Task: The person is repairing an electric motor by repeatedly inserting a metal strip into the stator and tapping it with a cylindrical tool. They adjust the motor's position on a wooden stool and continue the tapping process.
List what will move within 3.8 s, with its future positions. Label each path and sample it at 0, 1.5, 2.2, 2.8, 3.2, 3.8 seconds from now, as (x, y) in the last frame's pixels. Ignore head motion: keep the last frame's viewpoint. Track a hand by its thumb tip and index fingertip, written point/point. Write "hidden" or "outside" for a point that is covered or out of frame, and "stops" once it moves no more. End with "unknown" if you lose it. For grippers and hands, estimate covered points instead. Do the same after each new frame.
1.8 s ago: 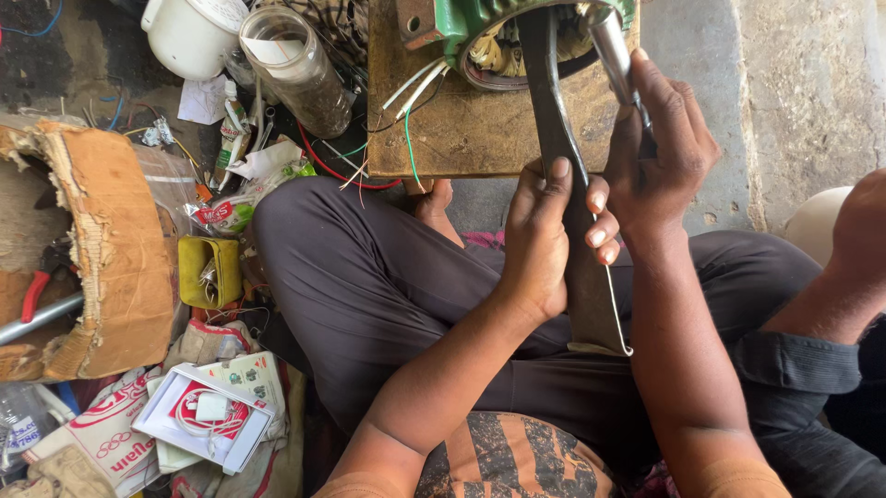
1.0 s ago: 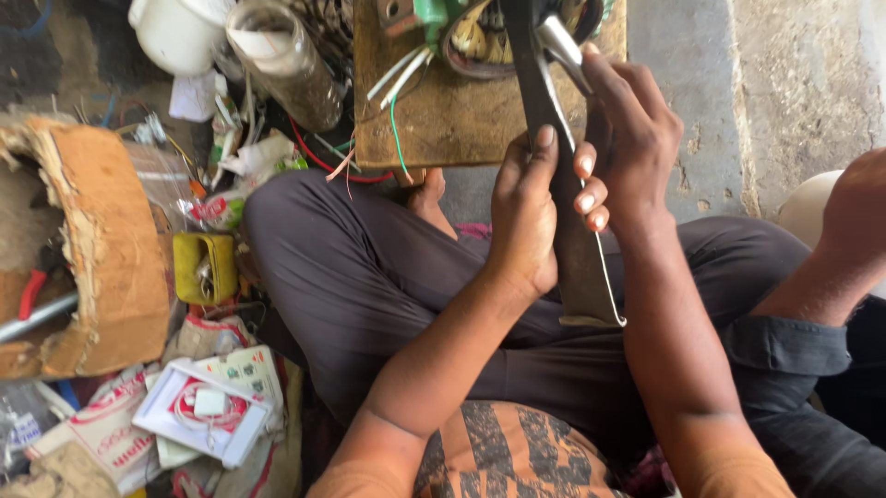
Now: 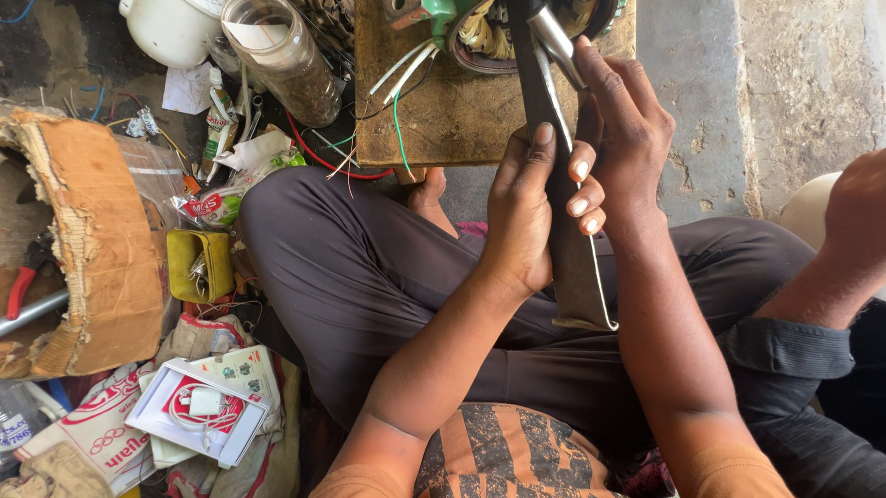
long flat dark metal strip: (556, 149) (562, 157) (564, 170) (563, 195) (556, 185) (546, 177)
shiny cylindrical metal tool: (569, 64) (574, 68) (596, 76) (578, 104) (574, 98) (566, 100)
left hand: (539, 127)/(558, 137) (543, 129)/(562, 133) (548, 151)/(563, 160) (550, 190)/(565, 196) (549, 182)/(563, 178) (546, 174)/(557, 169)
right hand: (589, 94)/(584, 48) (595, 99)/(591, 54) (612, 97)/(613, 56) (592, 121)/(591, 80) (590, 131)/(595, 77) (575, 131)/(580, 82)

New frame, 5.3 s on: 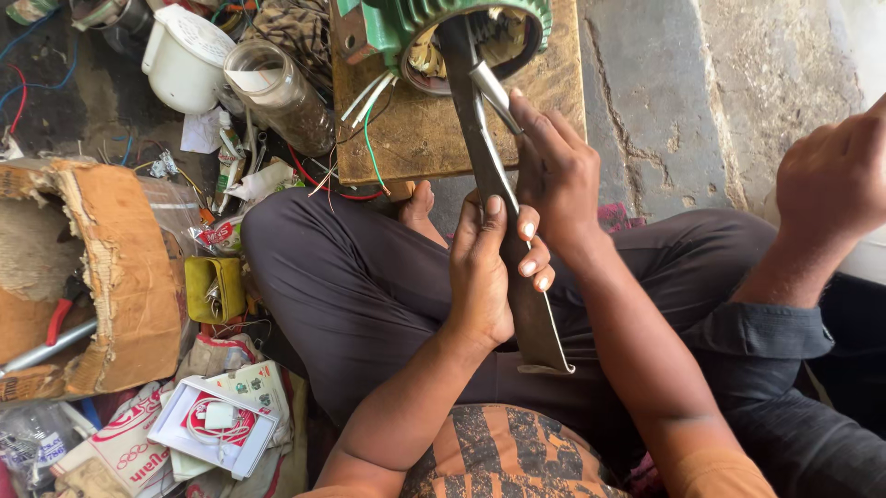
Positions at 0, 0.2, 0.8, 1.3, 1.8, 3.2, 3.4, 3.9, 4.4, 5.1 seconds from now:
long flat dark metal strip: (497, 191) (490, 185) (486, 169) (489, 158) (495, 157) (491, 163) (499, 181) (498, 180) (499, 189) (511, 193)
shiny cylindrical metal tool: (507, 113) (541, 97) (549, 88) (569, 74) (519, 95) (531, 104) (549, 101) (546, 110) (550, 110) (553, 116)
left hand: (491, 200)/(504, 200) (481, 183)/(494, 191) (470, 158)/(486, 168) (474, 145)/(487, 154) (480, 132)/(492, 145) (476, 133)/(493, 151) (492, 192)/(504, 206) (492, 187)/(507, 199) (497, 201)/(512, 212) (514, 213)/(522, 217)
right hand: (530, 144)/(519, 101) (555, 131)/(554, 91) (560, 109)/(561, 75) (577, 97)/(593, 60) (547, 125)/(535, 91) (550, 120)/(539, 85) (563, 123)/(561, 87) (555, 128)/(555, 94) (559, 127)/(562, 89) (564, 137)/(565, 96)

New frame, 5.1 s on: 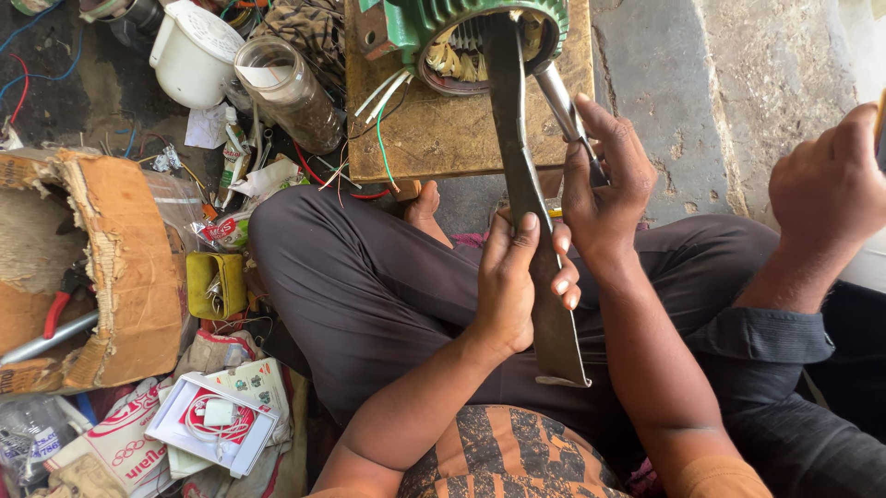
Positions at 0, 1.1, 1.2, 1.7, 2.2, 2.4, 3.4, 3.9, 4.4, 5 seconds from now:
long flat dark metal strip: (526, 196) (519, 191) (519, 191) (528, 192) (530, 192) (532, 189) (522, 177) (518, 169) (523, 182) (526, 191)
shiny cylindrical metal tool: (570, 122) (556, 118) (539, 125) (559, 130) (564, 134) (563, 132) (624, 63) (553, 70) (572, 72) (552, 103)
left hand: (528, 216)/(536, 221) (510, 197)/(527, 207) (513, 201)/(530, 215) (525, 202)/(540, 208) (531, 199)/(542, 210) (523, 192)/(539, 197) (505, 169)/(525, 183) (501, 149)/(524, 189) (502, 163)/(523, 198) (520, 189)/(540, 199)
right hand: (581, 143)/(585, 103) (573, 128)/(564, 107) (558, 144)/(546, 120) (580, 150)/(572, 128) (576, 150)/(577, 134) (579, 154)/(577, 135) (641, 79)/(647, 54) (589, 83)/(562, 54) (597, 95)/(563, 70) (579, 119)/(562, 99)

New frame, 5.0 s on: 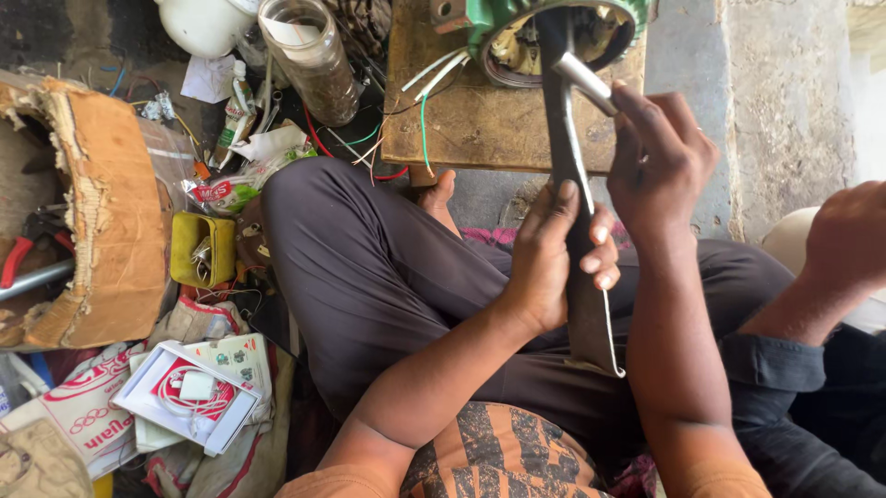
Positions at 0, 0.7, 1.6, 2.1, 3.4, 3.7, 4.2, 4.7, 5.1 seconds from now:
shiny cylindrical metal tool: (606, 100) (598, 103) (596, 101) (593, 100) (598, 83) (599, 103) (593, 102) stops
left hand: (564, 183)/(583, 197) (563, 177)/(582, 194) (553, 172)/(583, 197) (552, 169)/(584, 195) (543, 172)/(561, 193) (562, 184)/(575, 204) (558, 173)/(575, 193) stops
right hand: (631, 120)/(620, 97) (618, 123)/(610, 96) (614, 117)/(607, 96) (613, 114)/(605, 96) (624, 98)/(611, 82) (626, 117)/(613, 96) (618, 121)/(605, 96) stops

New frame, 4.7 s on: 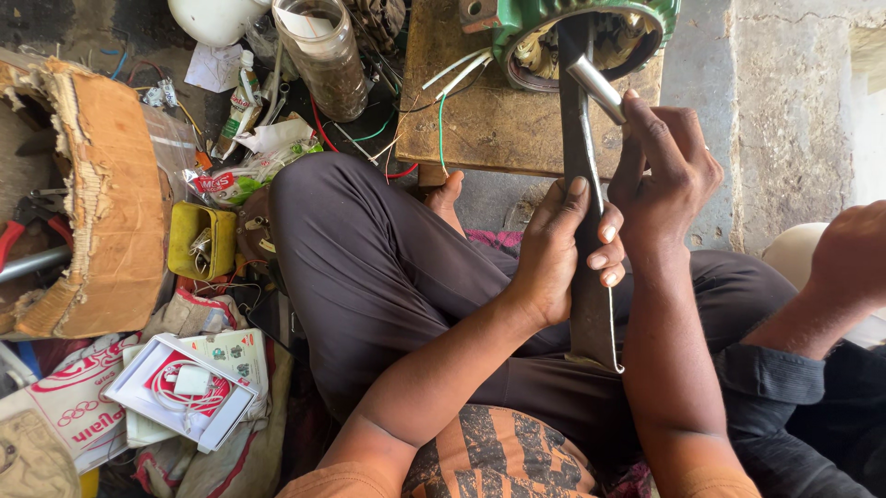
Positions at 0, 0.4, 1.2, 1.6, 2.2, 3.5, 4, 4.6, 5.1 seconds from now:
long flat dark metal strip: (586, 190) (582, 190) (567, 194) (568, 191) (574, 191) (576, 192) stops
shiny cylindrical metal tool: (615, 108) (614, 106) (606, 106) (602, 105) (605, 102) (606, 102) (625, 98) (662, 91) (660, 94)
left hand: (577, 179)/(593, 199) (572, 178)/(589, 201) (563, 176)/(576, 191) (565, 176)/(576, 192) (566, 174)/(578, 193) (567, 173)/(581, 194) (563, 169)/(581, 193) (569, 172)/(578, 193) (576, 180)/(583, 198)
right hand: (637, 128)/(628, 103) (636, 127)/(628, 102) (628, 126)/(617, 102) (626, 124)/(617, 99) (629, 126)/(620, 98) (629, 123)/(620, 101) (642, 121)/(641, 95) (681, 108)/(682, 77) (678, 115)/(681, 84)

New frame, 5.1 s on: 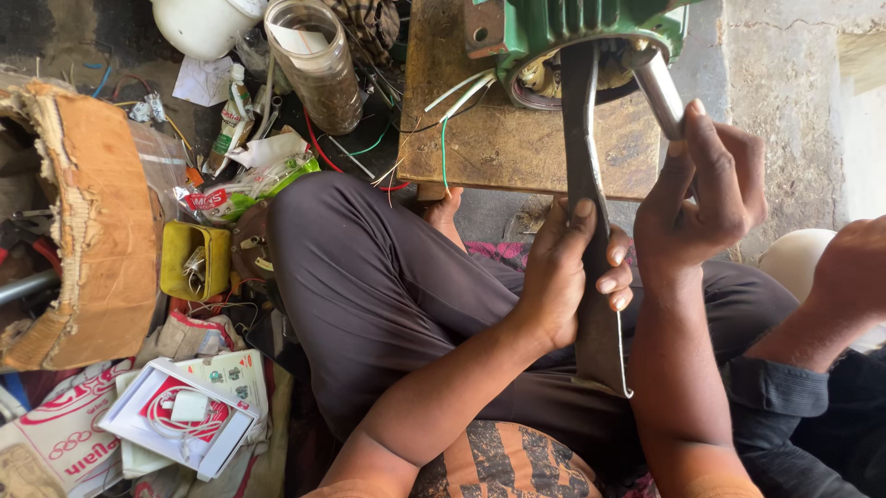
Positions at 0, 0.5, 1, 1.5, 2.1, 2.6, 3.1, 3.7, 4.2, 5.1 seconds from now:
long flat dark metal strip: (591, 214) (589, 210) (589, 214) (583, 211) (592, 208) (594, 213) (589, 205) (585, 216) (592, 273) (616, 330)
shiny cylindrical metal tool: (673, 118) (680, 121) (630, 117) (665, 109) (684, 119) (637, 116) (644, 111) (608, 112) (616, 210) (669, 258)
green electric motor housing: (590, 28) (590, 28) (590, 28) (590, 28) (590, 28) (590, 28) (590, 28) (590, 28) (590, 28) outside
left hand: (585, 202)/(593, 219) (584, 189)/(592, 209) (577, 185)/(595, 202) (572, 200)/(586, 216) (587, 192)/(596, 211) (592, 198)/(597, 215) (582, 201)/(587, 217) (577, 212)/(587, 223) (599, 304)/(604, 298) (692, 119)/(621, 49)
right hand: (690, 138)/(695, 109) (693, 135)/(704, 108) (653, 136)/(643, 108) (691, 122)/(684, 89) (693, 130)/(709, 96) (658, 130)/(653, 101) (667, 139)/(664, 105) (638, 146)/(623, 115) (592, 234)/(619, 188) (626, 288)/(631, 255)

